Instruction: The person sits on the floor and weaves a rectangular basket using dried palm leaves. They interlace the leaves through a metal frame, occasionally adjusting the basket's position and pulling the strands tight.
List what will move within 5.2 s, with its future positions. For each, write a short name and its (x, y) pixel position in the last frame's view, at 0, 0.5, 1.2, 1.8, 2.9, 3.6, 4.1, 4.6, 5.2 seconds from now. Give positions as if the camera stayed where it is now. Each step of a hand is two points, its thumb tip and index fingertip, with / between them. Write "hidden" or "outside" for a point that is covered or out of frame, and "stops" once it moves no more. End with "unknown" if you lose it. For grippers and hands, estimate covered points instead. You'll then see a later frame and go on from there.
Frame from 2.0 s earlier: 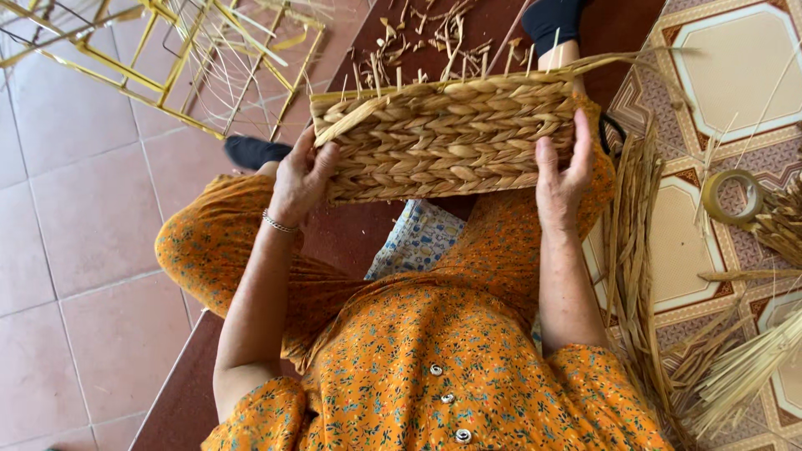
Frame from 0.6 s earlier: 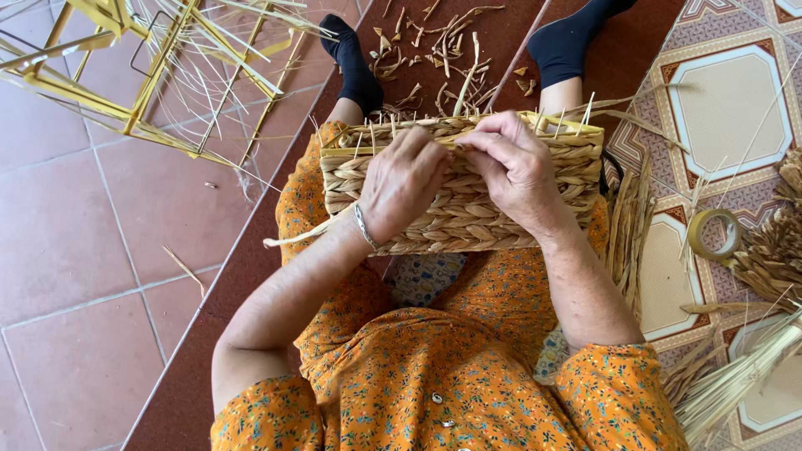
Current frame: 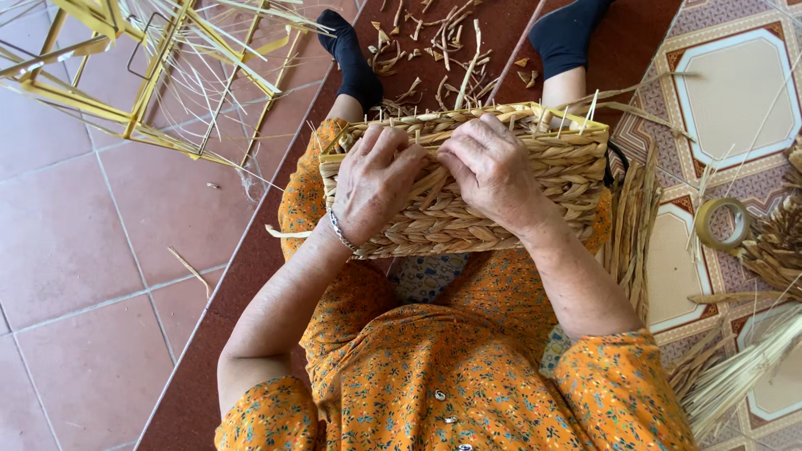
rectangular woven basket: (464, 182) (466, 178) (465, 172) (490, 188) (466, 167) (460, 174) (466, 171) (456, 171) (465, 174)
long dried palm leaf strand: hidden hidden (631, 268) (662, 266) (98, 280) (356, 168) (356, 169) (359, 155) (340, 189)
left hand: (416, 163)/(417, 148) (422, 154)/(429, 142) (405, 148)/(421, 145) (434, 161)/(444, 153) (125, 216)/(124, 210) (430, 156)/(425, 139) (410, 180)/(406, 150) (336, 166)/(338, 151) (413, 158)/(414, 151)
right hand: (436, 158)/(445, 153) (494, 164)/(504, 155) (612, 231)/(621, 236) (655, 246)/(658, 241) (502, 148)/(505, 136) (451, 162)/(452, 157) (448, 124)/(452, 107) (433, 164)/(426, 141) (429, 143)/(426, 131)

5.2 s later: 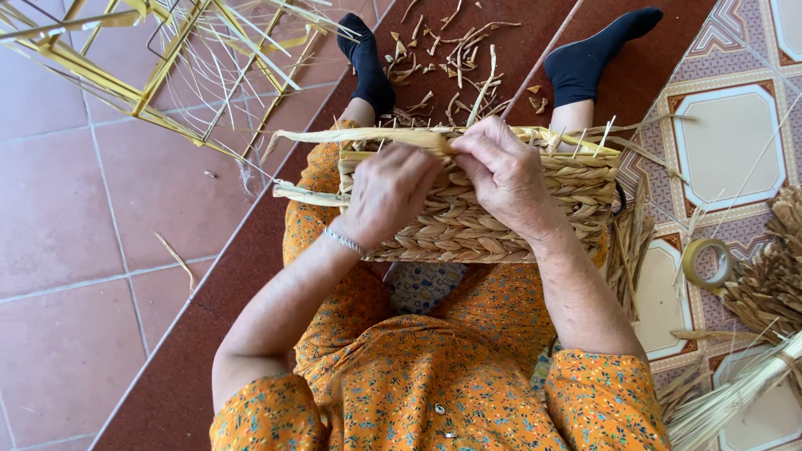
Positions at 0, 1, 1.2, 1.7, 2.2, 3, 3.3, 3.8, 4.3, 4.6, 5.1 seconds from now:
long dried palm leaf strand: (357, 194) (366, 208) (352, 218) (357, 211) (287, 127) (345, 154) (328, 206) (332, 189) (323, 196) (329, 207) (339, 202)
left hand: (432, 172)/(434, 166) (396, 194)/(394, 181) (373, 207)/(367, 204) (362, 221)/(356, 199) (406, 184)/(412, 151) (368, 172)/(354, 147) (370, 202)/(360, 186) (317, 185)/(322, 179) (408, 150)/(400, 139) (394, 198)/(404, 187) (346, 194)/(338, 198)
right hand: (451, 160)/(451, 149) (453, 154)/(452, 158) (444, 151)/(445, 160) (426, 155)/(416, 146) (431, 168)/(435, 161) (419, 167)/(425, 164) (422, 146)/(433, 151) (391, 177)/(393, 160) (419, 163)/(415, 153) (403, 165)/(403, 158) (408, 152)/(416, 162)

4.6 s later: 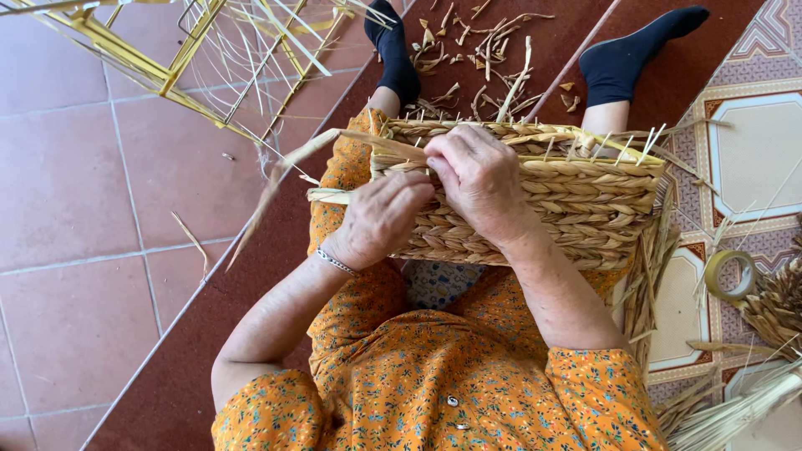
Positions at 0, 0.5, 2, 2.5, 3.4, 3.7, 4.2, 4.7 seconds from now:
rectangular woven basket: (514, 195) (515, 193) (511, 198) (510, 195) (502, 196) (492, 197) (493, 199) (511, 199)
long dried palm leaf strand: (351, 195) (360, 192) (297, 169) (358, 174) (324, 185) (325, 191) (325, 197) (342, 192)
left hand: (416, 191)/(429, 181) (368, 183)/(359, 187) (405, 193)/(410, 177) (375, 161)/(361, 157) (217, 187)/(215, 195) (346, 179)/(351, 163) (371, 191)/(377, 168) (375, 159)/(381, 158)
right hand: (428, 159)/(430, 151) (435, 145)/(443, 156) (417, 154)/(414, 149) (411, 148)/(416, 153) (396, 190)/(392, 161) (390, 189)/(387, 165) (400, 190)/(384, 156) (396, 185)/(395, 157)

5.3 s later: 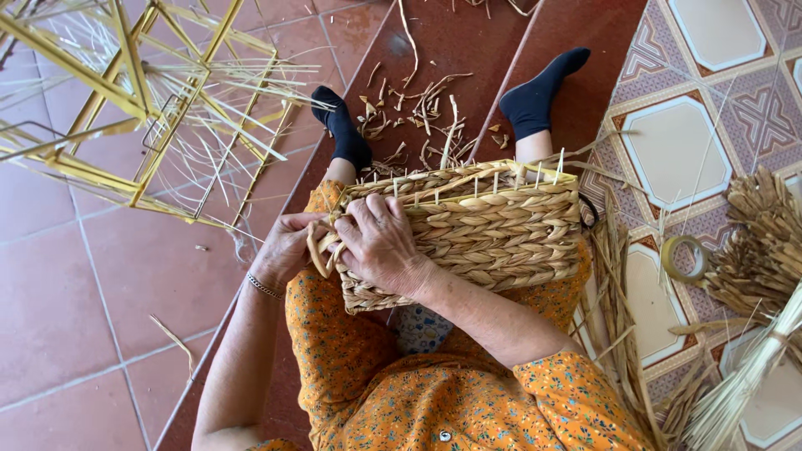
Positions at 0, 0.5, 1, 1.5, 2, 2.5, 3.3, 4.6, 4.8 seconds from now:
rectangular woven basket: (457, 234) (451, 236) (441, 240) (440, 233) (440, 239) (458, 231) (377, 216) (371, 224) (367, 227)
long dried palm leaf strand: (301, 228) (263, 261) (306, 261) (303, 254) (308, 251) (303, 191) (329, 226) stops
left hand: (322, 223)/(332, 221) (313, 217)/(315, 220) (240, 220)/(233, 228) (217, 243)/(206, 231) (307, 254)/(298, 244) (293, 231)/(287, 218) (328, 270)/(300, 235) (390, 239)/(384, 242) (415, 208)/(406, 205)
right hand: (335, 247)/(338, 220) (352, 230)/(347, 222) (344, 239)/(344, 221) (358, 225)/(347, 213) (330, 221)/(323, 213) (349, 192)/(355, 188) (455, 180)/(448, 171) (440, 199)/(442, 195) (440, 202)/(443, 197)

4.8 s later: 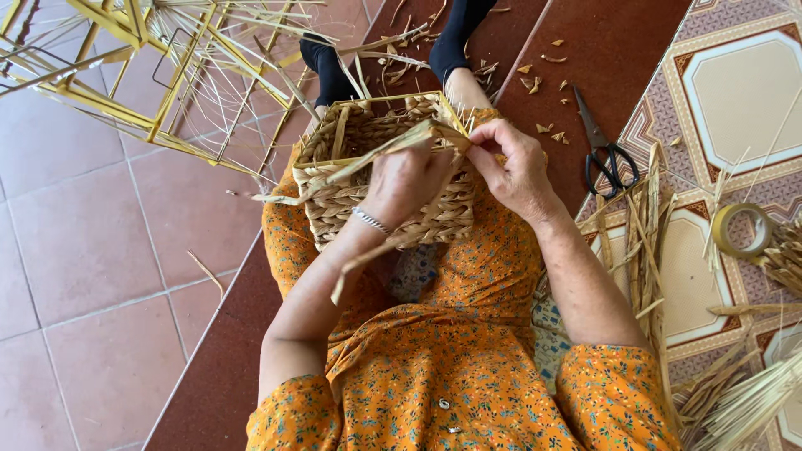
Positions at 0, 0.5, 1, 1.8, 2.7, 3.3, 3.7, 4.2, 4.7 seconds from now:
rectangular woven basket: (386, 173) (391, 169) (391, 168) (393, 171) (406, 178) (403, 173) stops
long dried palm leaf strand: (357, 165) (330, 181) (349, 220) (336, 245) (359, 248) (363, 234) stops
left hand: (441, 152)/(431, 148) (417, 185)/(415, 147) (395, 219)/(402, 191) (438, 194)/(433, 177) (443, 168)/(463, 159) (399, 132)/(386, 132) (337, 142)/(328, 124) (410, 163)/(403, 158) (392, 173)/(383, 165)
right hand: (470, 146)/(473, 139) (459, 155)/(455, 152) (453, 139)/(469, 120) (454, 169)/(440, 150) (466, 184)/(451, 175) (464, 187)/(475, 184) (492, 166)/(500, 137) (469, 166)/(478, 145) (513, 160)/(514, 147)

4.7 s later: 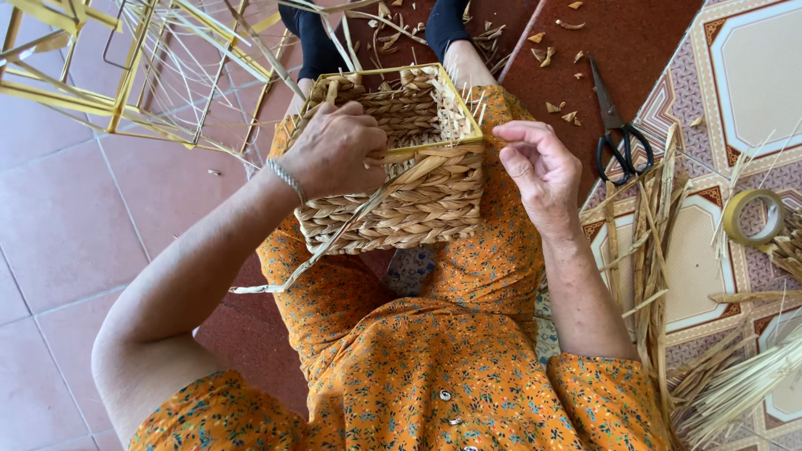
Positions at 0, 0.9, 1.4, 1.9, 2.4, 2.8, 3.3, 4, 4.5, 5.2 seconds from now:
long dried palm leaf strand: (345, 228) (341, 220) (268, 215) (368, 155) (299, 187) (344, 186) (362, 128) (354, 116) (348, 105) (396, 145)
left hand: (378, 164)/(368, 156) (440, 214)/(416, 192) (396, 156)/(374, 153) (402, 135)/(404, 129) (407, 153)/(433, 104) (414, 169)/(443, 112) (418, 168)/(445, 118) unknown
right hand: (503, 148)/(504, 134) (437, 150)/(460, 152) (452, 146)/(482, 154) (447, 176)/(473, 187) (437, 199)/(464, 201) (456, 80)/(451, 78) (394, 77)/(385, 63) unknown

